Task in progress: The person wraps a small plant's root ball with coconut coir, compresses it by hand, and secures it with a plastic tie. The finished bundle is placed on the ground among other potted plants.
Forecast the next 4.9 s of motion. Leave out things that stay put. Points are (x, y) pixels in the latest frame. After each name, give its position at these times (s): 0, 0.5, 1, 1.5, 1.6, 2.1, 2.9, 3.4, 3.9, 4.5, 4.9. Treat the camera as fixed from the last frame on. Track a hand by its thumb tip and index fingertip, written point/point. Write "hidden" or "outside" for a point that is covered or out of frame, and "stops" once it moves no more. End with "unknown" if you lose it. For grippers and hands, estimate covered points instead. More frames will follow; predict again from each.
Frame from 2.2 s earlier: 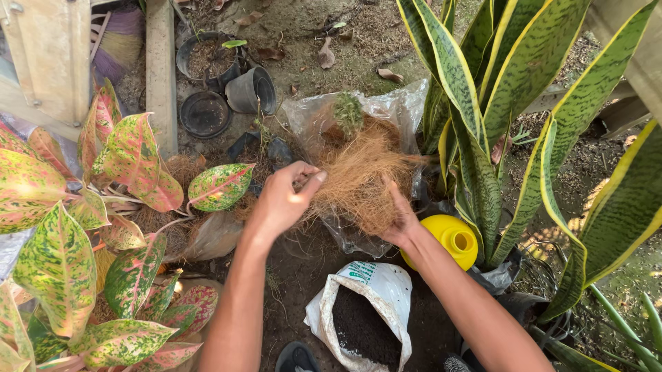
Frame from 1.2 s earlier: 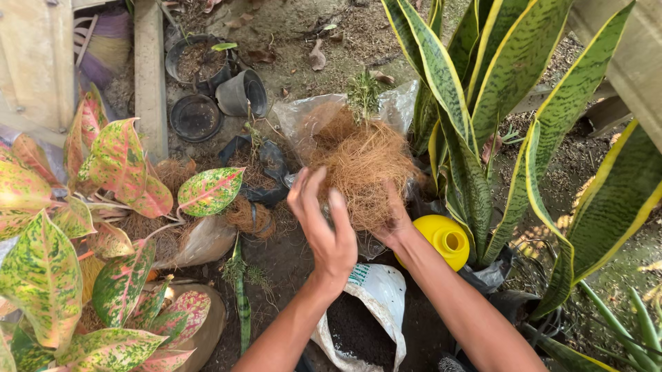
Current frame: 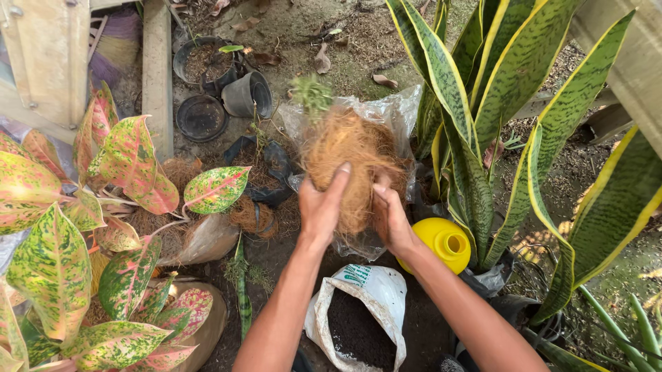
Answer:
small plant with coir-wrapped root ball: (345, 170) (328, 153) (355, 151) (377, 178) (381, 179) (381, 178) (367, 176) (362, 190) (365, 190) (371, 188) (368, 179)
left hand: (347, 169)/(341, 158) (349, 167)/(324, 150) (334, 163)/(330, 142) (355, 167)/(356, 156) (359, 173)/(358, 157) (363, 185)/(350, 155) (396, 245)/(400, 215) (355, 205)/(355, 157) (324, 165)/(326, 138) (364, 198)/(347, 153) (352, 195)/(332, 156)
right hand: (381, 186)/(376, 165) (358, 188)/(356, 146) (352, 168)/(356, 146) (391, 165)/(367, 161) (398, 163)/(370, 157) (395, 162)/(369, 157) (383, 160)/(362, 167) (374, 169)/(355, 174) (389, 163)/(358, 169) (387, 162)/(358, 169) (369, 175)/(358, 165)

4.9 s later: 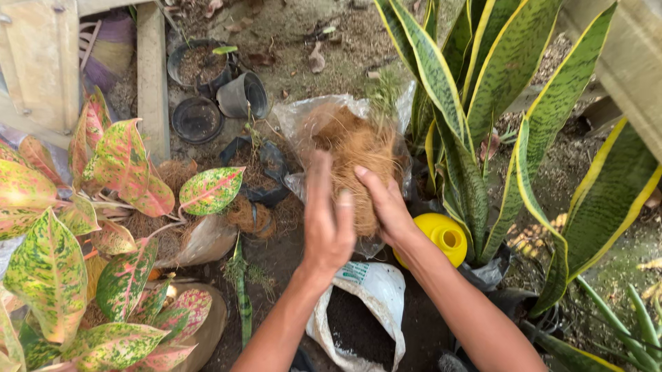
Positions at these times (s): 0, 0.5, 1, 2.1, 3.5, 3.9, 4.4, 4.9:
small plant with coir-wrapped root ball: (361, 178) (354, 168) (349, 171) (347, 178) (366, 184) (363, 187) (365, 165) (336, 164)
left hand: (344, 193)/(325, 156) (323, 163)/(338, 155) (316, 163)/(338, 162) (312, 160)/(321, 149) (335, 165)/(332, 154) (344, 181)/(336, 155) (342, 154)/(335, 130) (329, 151)/(310, 133)
right hand: (361, 173)/(351, 164) (341, 185)/(345, 164) (361, 175)/(371, 142) (338, 184)/(347, 150) (387, 162)/(356, 159) (382, 167)/(356, 162) (389, 139)/(357, 140) (401, 148)/(397, 137)

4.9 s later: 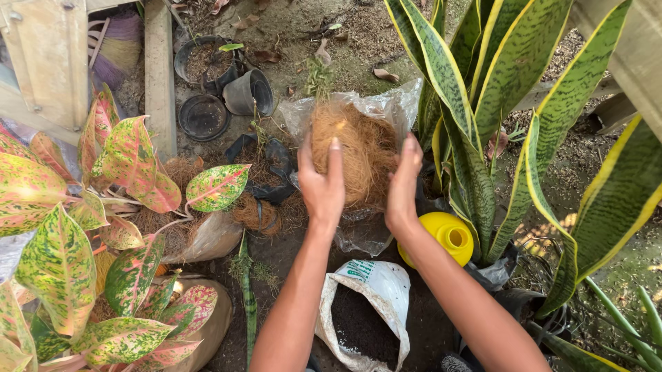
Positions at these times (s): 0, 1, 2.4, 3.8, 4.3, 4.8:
small plant with coir-wrapped root ball: (341, 157) (371, 184) (376, 155) (407, 174) (399, 176) (363, 163)
left hand: (335, 144)/(315, 126) (367, 156)/(371, 133) (396, 171)/(370, 128) (416, 219)/(403, 173) (371, 202)/(367, 172) (368, 179)/(337, 147)
right hand: (407, 142)/(404, 131) (374, 160)/(358, 157) (390, 159)/(373, 147) (416, 149)/(394, 151) (427, 142)/(376, 138) (369, 161)/(359, 147)

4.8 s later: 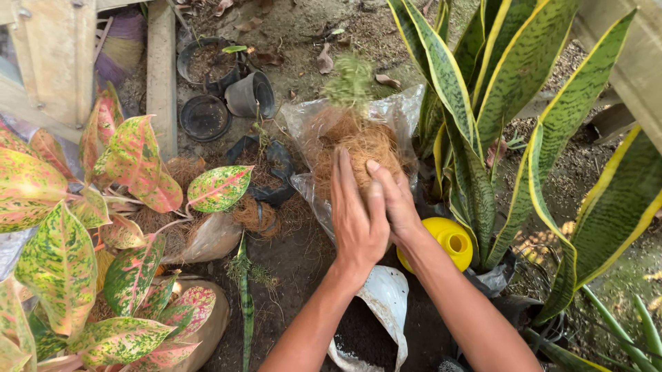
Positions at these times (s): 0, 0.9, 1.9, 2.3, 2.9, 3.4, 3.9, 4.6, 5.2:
small plant with coir-wrapped root ball: (367, 167) (347, 182) (354, 185) (361, 184) (365, 179) (367, 181) (351, 187) (341, 183) (351, 189)
left hand: (372, 183)/(342, 151) (359, 174)/(347, 156) (338, 171)/(350, 160) (360, 169)/(344, 159) (370, 184)/(345, 135) (320, 172)/(341, 139) (316, 163)/(348, 155) (305, 160)/(332, 155) (333, 162)/(344, 175)
right hand: (373, 165)/(362, 151) (427, 167)/(367, 148) (389, 162)/(365, 143) (377, 156)/(358, 155) (382, 159)/(366, 147) (390, 158)/(364, 153) (371, 165)/(355, 157) (381, 148)/(381, 130) (346, 154)/(339, 150)

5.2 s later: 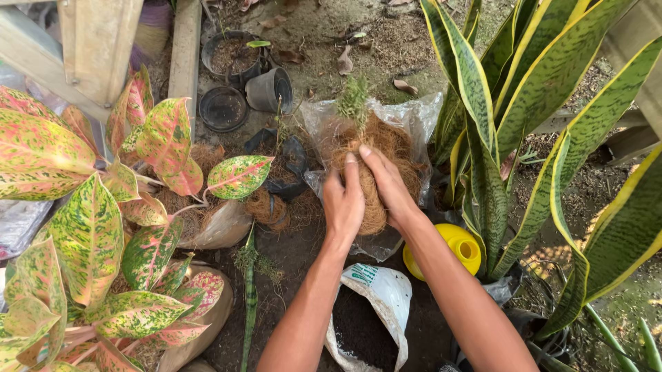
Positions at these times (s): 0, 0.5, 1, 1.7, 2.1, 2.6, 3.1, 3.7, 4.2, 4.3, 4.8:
small plant with coir-wrapped root ball: (365, 186) (377, 199) (386, 234) (545, 270) (564, 255) (542, 250) (533, 256) (471, 279) (448, 271) (444, 268) (431, 263)
left hand: (351, 158)/(359, 172) (360, 170)/(342, 160) (354, 192)/(372, 191) (469, 276)/(472, 270) (498, 321)/(500, 318) (484, 260)/(487, 245) (419, 206)/(417, 208) (282, 311)/(269, 290) (319, 264)/(310, 256) (338, 257)/(328, 249) (361, 243)/(357, 242)
right hand: (365, 151)/(355, 148) (381, 165)/(362, 170) (392, 195)/(376, 198) (579, 212)/(532, 193) (599, 207)/(563, 190) (565, 199)/(537, 190) (552, 201)/(519, 197) (466, 233)/(443, 223) (433, 231)/(426, 228) (429, 227)/(424, 226) (422, 223)/(413, 223)

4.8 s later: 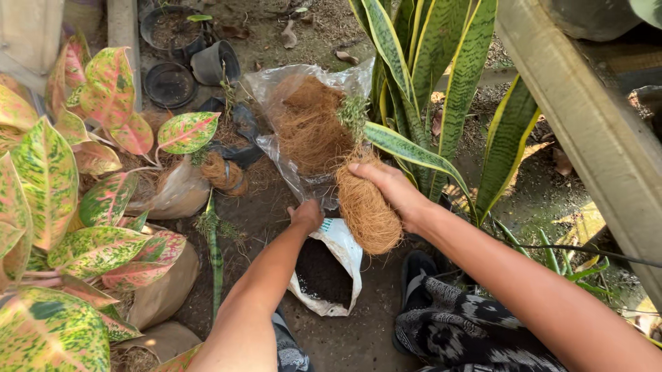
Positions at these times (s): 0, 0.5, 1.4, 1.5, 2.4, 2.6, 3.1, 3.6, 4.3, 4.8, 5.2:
small plant with coir-wrapped root ball: (367, 205) (363, 207) (345, 233) (343, 234) (341, 225) (339, 226) (329, 235) (330, 240) (330, 239) (341, 218) (348, 180)
thin gray plastic tie: hidden (306, 166) (358, 227) (357, 223) (346, 233) (326, 214) (309, 182) (325, 200) (321, 216) (327, 178) (364, 124)
left hand: (321, 213)/(317, 213) (302, 172)/(301, 183) (347, 237)/(353, 244) (345, 233)/(343, 248) (331, 223)/(303, 248) (321, 204)/(323, 226) (298, 174)/(308, 194) (311, 193)/(315, 216) (307, 209)/(301, 222) (276, 203)/(277, 198) (328, 229)/(326, 212)
right hand: (355, 168)/(352, 174) (347, 163)/(341, 175) (337, 177)/(321, 199) (336, 177)/(318, 203) (343, 167)/(319, 191) (344, 163)/(320, 196) (356, 161)/(304, 195) (350, 161)/(311, 207) (324, 179)/(309, 212) (346, 147)/(314, 178) (400, 103)/(341, 122)

